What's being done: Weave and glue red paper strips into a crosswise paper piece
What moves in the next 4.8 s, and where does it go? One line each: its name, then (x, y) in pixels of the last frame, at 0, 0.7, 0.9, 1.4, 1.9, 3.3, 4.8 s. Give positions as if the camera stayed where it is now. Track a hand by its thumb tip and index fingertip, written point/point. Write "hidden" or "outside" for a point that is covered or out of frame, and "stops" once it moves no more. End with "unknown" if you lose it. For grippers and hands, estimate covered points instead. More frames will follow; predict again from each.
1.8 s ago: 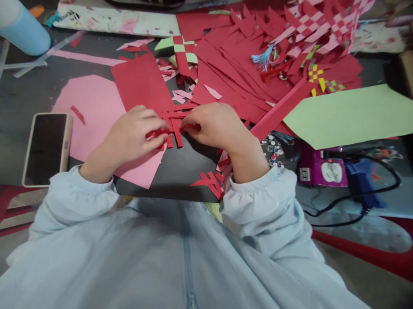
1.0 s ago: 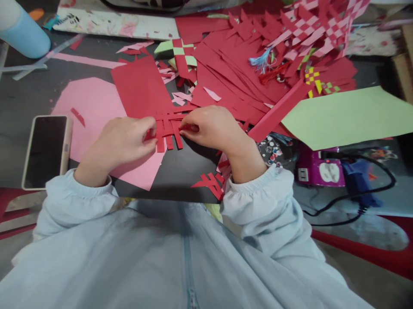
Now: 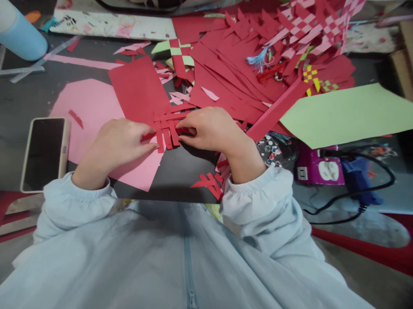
woven red paper strip piece: (165, 127) (166, 127) (167, 126) (167, 123) (169, 121) (168, 123) (165, 115)
right hand: (182, 135)/(181, 136) (186, 125)/(183, 126) (187, 123)/(185, 127) (188, 117)/(186, 125) (192, 117)/(189, 126) (181, 131)/(179, 133) (175, 118)/(176, 125)

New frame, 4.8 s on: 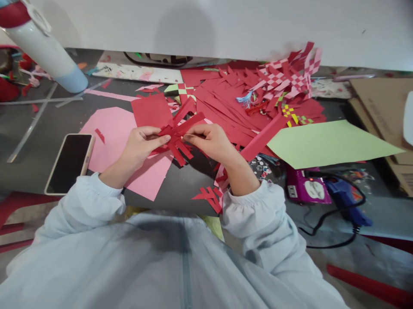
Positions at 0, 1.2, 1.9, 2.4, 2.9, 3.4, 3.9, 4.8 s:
left hand: (175, 138)/(169, 136) (176, 138)/(165, 151) (174, 135)/(171, 142) (168, 130)/(164, 140) (172, 133)/(167, 140) (173, 134)/(168, 138) (180, 145)/(175, 150) (178, 139)/(175, 140)
right hand: (183, 138)/(183, 143) (183, 137)/(187, 143) (182, 140)/(190, 146) (176, 147)/(187, 151) (175, 147)/(186, 150) (181, 132)/(187, 141) (179, 128)/(186, 141) (177, 130)/(181, 141)

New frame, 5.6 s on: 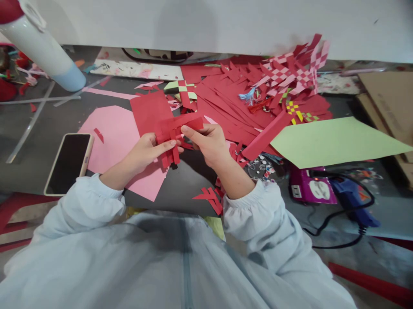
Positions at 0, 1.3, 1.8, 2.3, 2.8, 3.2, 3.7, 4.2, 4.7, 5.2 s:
woven red paper strip piece: (172, 134) (179, 132) (175, 137) (173, 144) (172, 142) (176, 137) (177, 139) (176, 139) (173, 144) (176, 141)
left hand: (182, 143)/(180, 141) (182, 144)/(177, 160) (168, 140)/(166, 135) (160, 145)/(165, 141) (159, 144)/(164, 140) (166, 141)/(166, 139) (173, 142)/(168, 144) (167, 140)/(168, 141) (160, 144)/(163, 147) (160, 145)/(167, 145)
right hand: (181, 127)/(189, 142) (185, 120)/(193, 136) (177, 131)/(186, 141) (169, 147)/(170, 151) (172, 141)/(181, 153) (179, 128)/(194, 141) (182, 126)/(197, 138) (179, 128)/(192, 139) (173, 137)/(190, 150) (178, 129)/(194, 144)

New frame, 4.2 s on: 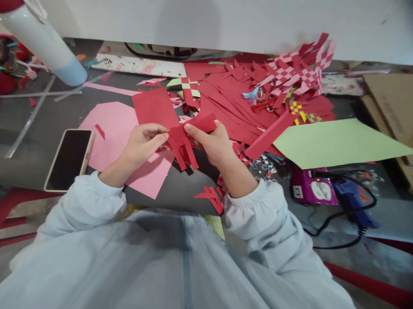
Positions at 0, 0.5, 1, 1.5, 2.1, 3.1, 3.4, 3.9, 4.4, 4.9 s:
left hand: (169, 137)/(170, 139) (162, 141)/(165, 144) (162, 142)/(169, 142) (183, 150)/(173, 153) (184, 144)/(176, 145) (172, 129)/(166, 133) (172, 128)/(165, 133) (177, 134)/(167, 140) (177, 134)/(169, 138) (176, 137)/(167, 143)
right hand: (183, 125)/(195, 137) (176, 135)/(193, 148) (181, 127)/(197, 142) (189, 119)/(202, 135) (186, 121)/(201, 133) (176, 148)/(204, 146) (173, 148)/(202, 147) (174, 147)/(202, 147) (174, 142)/(189, 146) (172, 146)/(196, 149)

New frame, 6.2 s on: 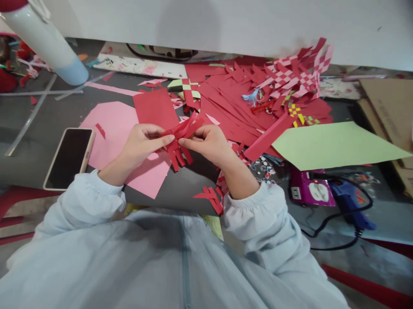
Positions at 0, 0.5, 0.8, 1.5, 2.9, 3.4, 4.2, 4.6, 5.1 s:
left hand: (178, 139)/(168, 145) (179, 137)/(172, 142) (178, 135)/(172, 140) (177, 136)/(171, 142) (176, 133)/(164, 144) (176, 133)/(166, 141) (178, 136)/(168, 140) (184, 144)/(177, 147) (183, 143)/(171, 150)
right hand: (177, 142)/(193, 147) (181, 130)/(193, 142) (186, 126)/(205, 140) (187, 124)/(207, 140) (176, 141)/(179, 141) (175, 146)/(181, 151) (180, 133)/(187, 142) (183, 123)/(190, 136) (188, 120)/(201, 138)

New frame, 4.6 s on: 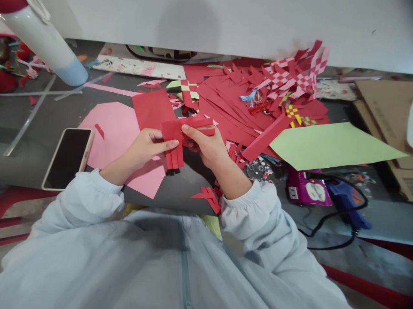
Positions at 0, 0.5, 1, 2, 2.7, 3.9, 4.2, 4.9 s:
left hand: (182, 144)/(176, 148) (181, 143)/(170, 151) (180, 144)/(167, 153) (181, 143)/(159, 152) (181, 145)/(175, 147) (177, 137)/(162, 146) (176, 137)/(165, 142) (175, 139)/(171, 137)
right hand: (181, 124)/(188, 137) (186, 120)/(199, 138) (187, 120)/(195, 135) (179, 131)/(183, 137) (177, 131)/(182, 137) (172, 140)/(177, 142) (176, 133)/(178, 134) (176, 137)/(178, 139)

